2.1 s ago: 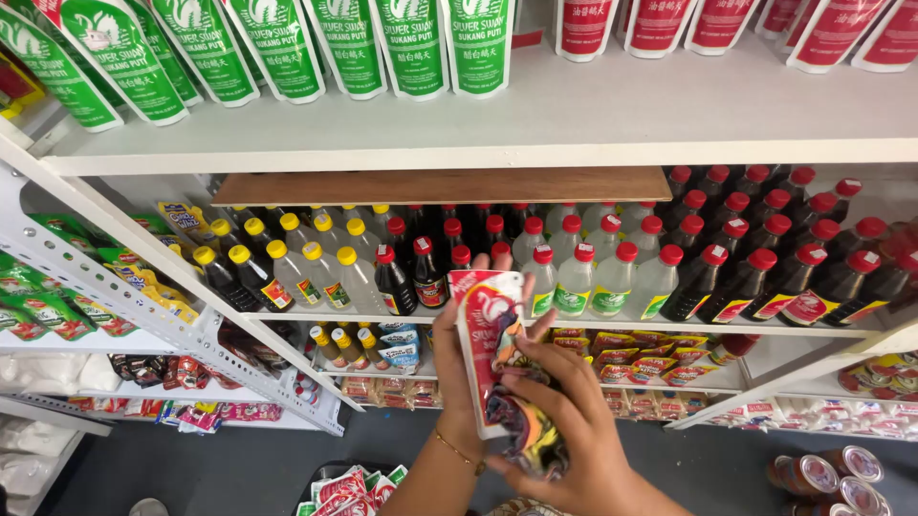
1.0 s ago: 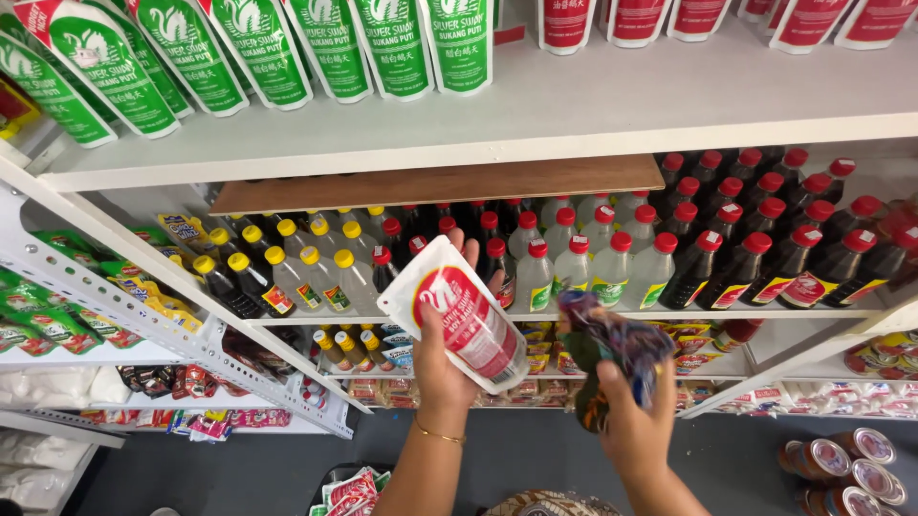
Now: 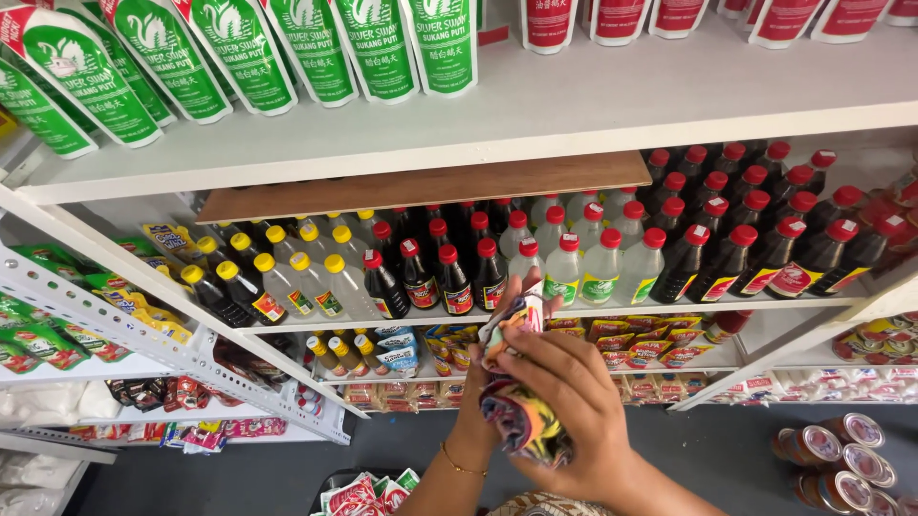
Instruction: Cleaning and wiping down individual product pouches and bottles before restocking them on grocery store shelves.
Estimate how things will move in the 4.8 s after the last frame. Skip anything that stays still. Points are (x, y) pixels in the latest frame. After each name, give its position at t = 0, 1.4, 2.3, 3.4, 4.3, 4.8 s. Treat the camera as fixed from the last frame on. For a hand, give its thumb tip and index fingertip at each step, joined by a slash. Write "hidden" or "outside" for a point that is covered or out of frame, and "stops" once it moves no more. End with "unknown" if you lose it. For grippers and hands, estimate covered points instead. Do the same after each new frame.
red and white soy sauce pouch: (514, 337) (505, 339) (513, 363) (467, 336) (514, 384) (500, 359)
multicolored wiping cloth: (519, 398) (518, 416) (549, 370) (566, 377) (564, 432) (510, 462)
left hand: (477, 347)/(524, 280) (468, 323)/(504, 269) (481, 332)/(525, 307) (405, 323)/(442, 248) (443, 343)/(547, 324) (454, 342)/(511, 271)
right hand: (498, 436)/(502, 355) (502, 448)/(494, 379) (535, 405)/(531, 323) (544, 387)/(545, 341) (528, 436)/(540, 400) (515, 464)/(505, 430)

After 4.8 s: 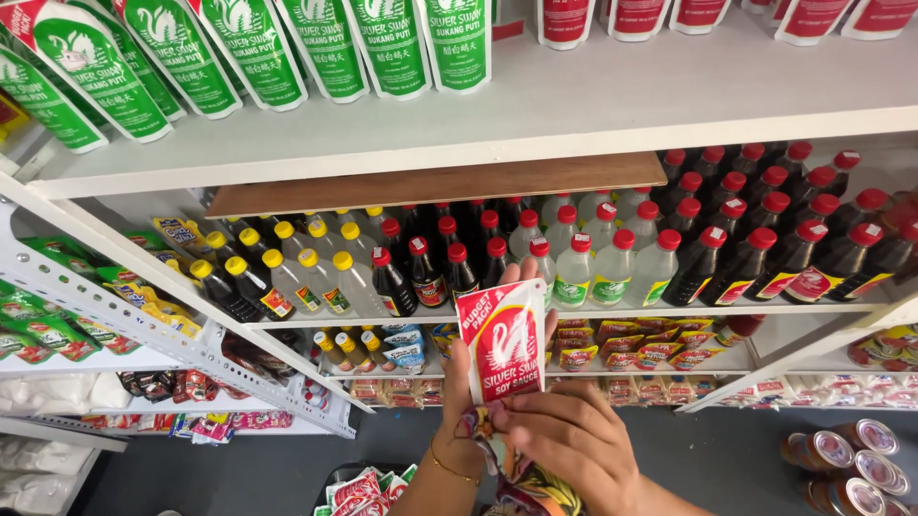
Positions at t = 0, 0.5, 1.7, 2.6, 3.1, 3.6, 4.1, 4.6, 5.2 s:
red and white soy sauce pouch: (506, 361) (521, 386) (535, 391) (502, 341) (487, 344) (489, 352) (499, 360) (452, 324) (446, 327)
multicolored wiping cloth: (516, 466) (561, 406) (570, 362) (530, 418) (521, 403) (535, 390) (553, 339) (525, 435) (511, 431)
left hand: (460, 345)/(517, 270) (508, 363)/(548, 292) (503, 343)/(553, 309) (464, 304)/(513, 257) (449, 302)/(500, 253) (456, 311)/(507, 268) (469, 314)/(523, 284) (405, 289)/(451, 238) (392, 321)/(423, 272)
right hand: (522, 468)/(512, 433) (524, 408)/(538, 352) (538, 371)/(550, 317) (513, 437)/(502, 375) (502, 430)/(490, 366) (508, 401)/(503, 348) (531, 348)/(533, 300) (505, 456)/(495, 394) (488, 429)/(491, 387)

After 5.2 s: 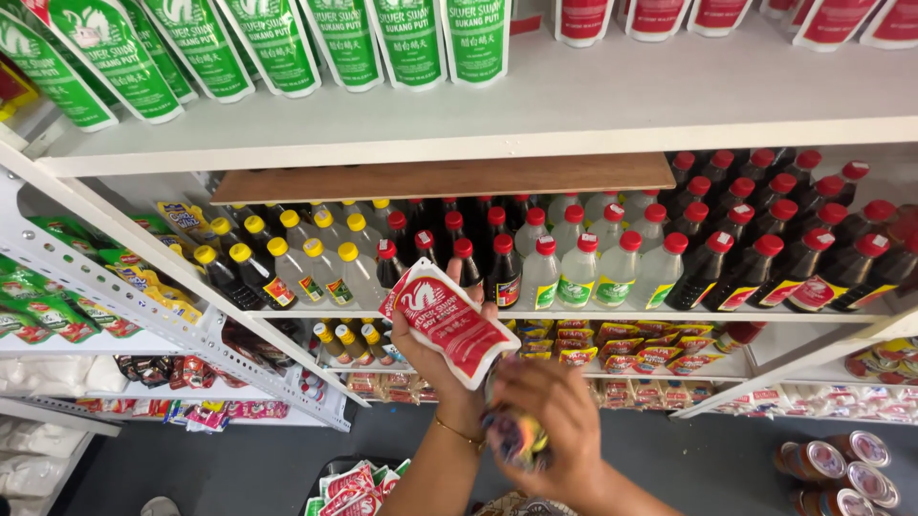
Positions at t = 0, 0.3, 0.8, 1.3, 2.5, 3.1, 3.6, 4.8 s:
red and white soy sauce pouch: (450, 324) (443, 323) (464, 304) (475, 317) (561, 345) (604, 243) outside outside
multicolored wiping cloth: (514, 430) (524, 416) (541, 447) (550, 414) (583, 362) (643, 300) (805, 17) outside
left hand: (397, 315)/(429, 268) (389, 311)/(446, 273) (440, 295)/(403, 259) (458, 286)/(499, 262) (534, 325)/(544, 297) (599, 220)/(590, 206) outside outside
right hand: (491, 428)/(496, 386) (502, 411)/(504, 372) (524, 466)/(517, 415) (531, 424)/(531, 376) (554, 374)/(560, 311) (636, 328)/(623, 262) (781, 15)/(785, 10) outside

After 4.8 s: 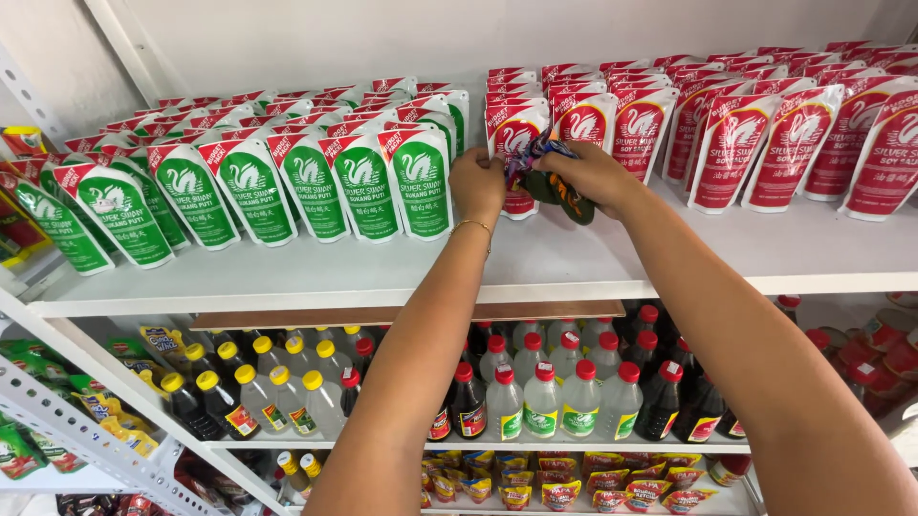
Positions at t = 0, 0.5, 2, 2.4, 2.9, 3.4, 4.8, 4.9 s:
red and white soy sauce pouch: (516, 155) (514, 162) hidden hidden hidden hidden (503, 203) (503, 203)
multicolored wiping cloth: (551, 176) (569, 186) outside outside outside outside (509, 470) (488, 502)
left hand: (501, 159)/(494, 157) (497, 189)/(495, 195) outside outside outside outside (471, 500)/(521, 485) (464, 497)/(503, 470)
right hand: (530, 165)/(542, 167) (544, 188)/(558, 170) outside outside outside outside (502, 497)/(490, 410) outside/(470, 454)

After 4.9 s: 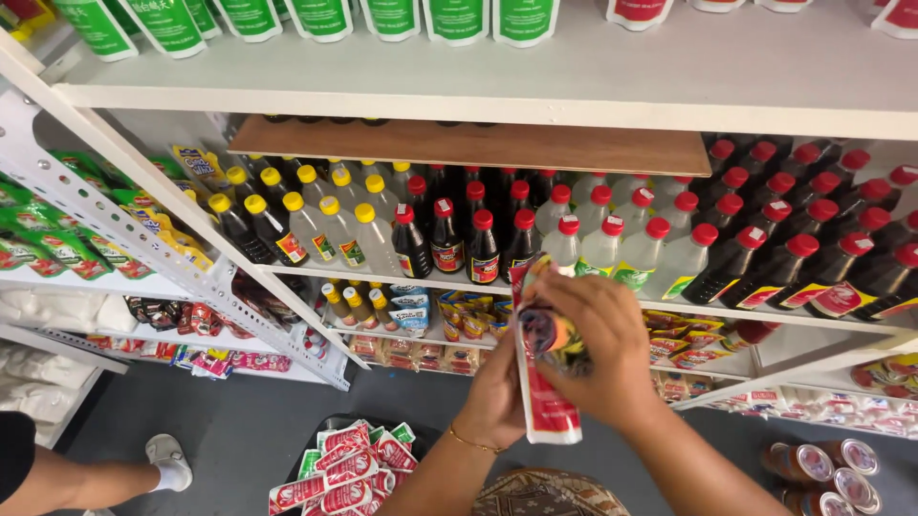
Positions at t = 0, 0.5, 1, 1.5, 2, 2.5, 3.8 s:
multicolored wiping cloth: (551, 330) (544, 334) (564, 338) (562, 342) (539, 343) (613, 346) (559, 383)
red and white soy sauce pouch: (542, 358) (524, 388) (517, 376) (510, 374) (503, 367) (506, 368) (509, 380)
left hand: (515, 325)/(549, 306) (504, 331)/(533, 322) (512, 368)/(527, 328) (482, 358)/(520, 319) (476, 336)/(518, 318) (478, 339)/(517, 337) (527, 373)/(519, 328)
right hand: (536, 353)/(541, 290) (522, 366)/(522, 298) (545, 350)/(547, 302) (540, 352)/(548, 313) (521, 394)/(543, 297) (635, 330)/(615, 319) (559, 395)/(555, 324)

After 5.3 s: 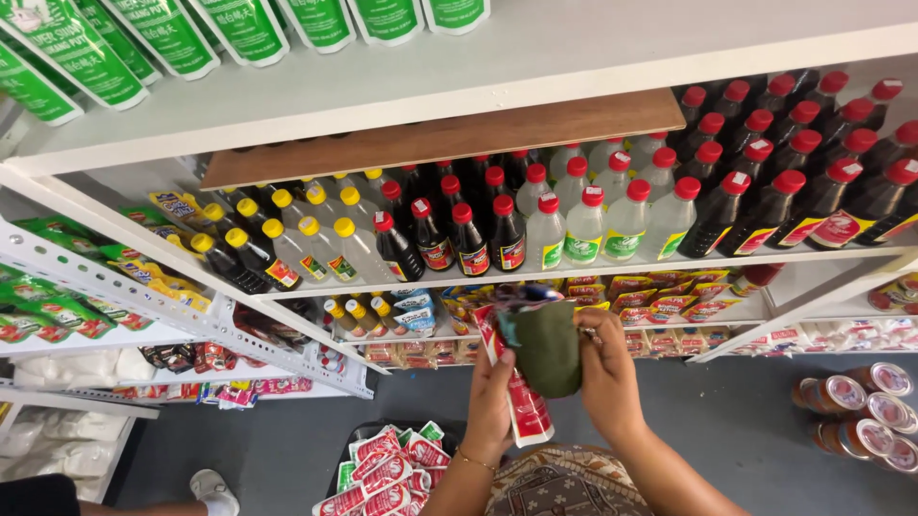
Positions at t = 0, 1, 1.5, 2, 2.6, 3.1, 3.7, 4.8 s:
multicolored wiping cloth: (542, 341) (579, 316) (557, 316) (541, 327) (523, 381) (514, 348) (526, 323) (570, 390)
red and white soy sauce pouch: (514, 378) (529, 364) (523, 359) (528, 365) (484, 326) (518, 344) (530, 351) (466, 323)
left hand: (508, 357)/(508, 323) (517, 348)/(537, 343) (499, 344)/(523, 318) (502, 347)/(529, 321) (435, 314)/(493, 296) (475, 325)/(523, 315) (488, 326)/(534, 311) (426, 311)/(458, 292)
right hand: (582, 343)/(572, 323) (574, 331)/(588, 289) (561, 347)/(546, 294) (550, 360)/(534, 317) (535, 415)/(513, 382) (537, 389)/(512, 350) (545, 353)/(520, 322) (582, 405)/(554, 367)

